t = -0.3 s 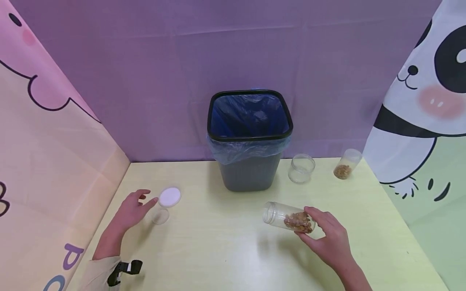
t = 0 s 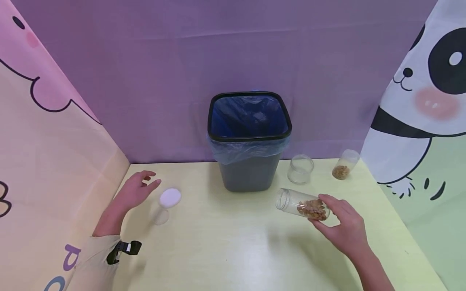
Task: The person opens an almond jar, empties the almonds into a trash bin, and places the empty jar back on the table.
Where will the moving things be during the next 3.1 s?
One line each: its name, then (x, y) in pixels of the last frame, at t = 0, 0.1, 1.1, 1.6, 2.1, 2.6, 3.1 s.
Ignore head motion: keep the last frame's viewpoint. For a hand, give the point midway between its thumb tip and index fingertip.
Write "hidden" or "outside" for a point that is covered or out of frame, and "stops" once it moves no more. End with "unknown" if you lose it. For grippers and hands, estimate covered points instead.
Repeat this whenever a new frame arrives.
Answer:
tall clear almond jar: (303, 205) (307, 200) (342, 141) (335, 123) (331, 108) (323, 100) (313, 100)
left hand: (154, 176) (157, 171) (189, 123) (201, 115) (210, 113) stops
right hand: (307, 205) (313, 202) (348, 147) (341, 130) (338, 115) (328, 106) (318, 105)

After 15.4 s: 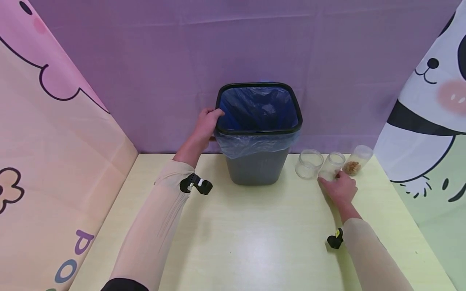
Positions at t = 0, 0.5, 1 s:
right hand: (318, 175) (329, 177) (344, 177)

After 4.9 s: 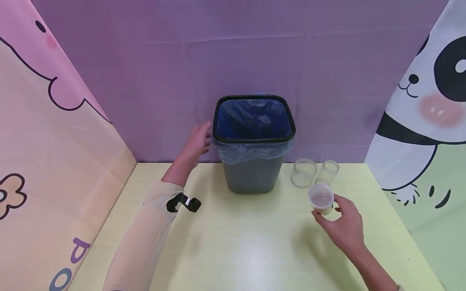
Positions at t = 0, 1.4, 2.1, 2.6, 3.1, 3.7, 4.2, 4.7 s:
clear almond jar: (322, 200) (277, 205) (267, 212) (264, 213) (264, 218) (262, 218) (263, 221) (264, 222)
translucent round jar lid: (320, 195) (260, 202) (248, 209) (244, 211) (244, 215) (241, 216) (243, 219) (243, 221)
left hand: (203, 125) (235, 198) (243, 207) (242, 210) (242, 216) (239, 217) stops
right hand: (311, 204) (279, 206) (270, 211) (267, 212) (267, 218) stops

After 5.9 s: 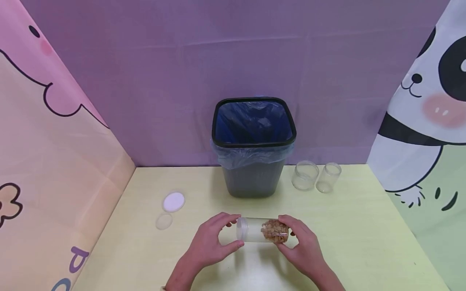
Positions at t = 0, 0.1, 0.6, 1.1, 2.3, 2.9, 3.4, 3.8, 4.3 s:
translucent round jar lid: (242, 230) (242, 230) (241, 231) (239, 233) (235, 235) (225, 230) (216, 235) (210, 236) (202, 237)
left hand: (235, 228) (235, 228) (236, 229) (235, 231) (229, 232) (222, 228) (214, 232) (206, 236) (203, 234)

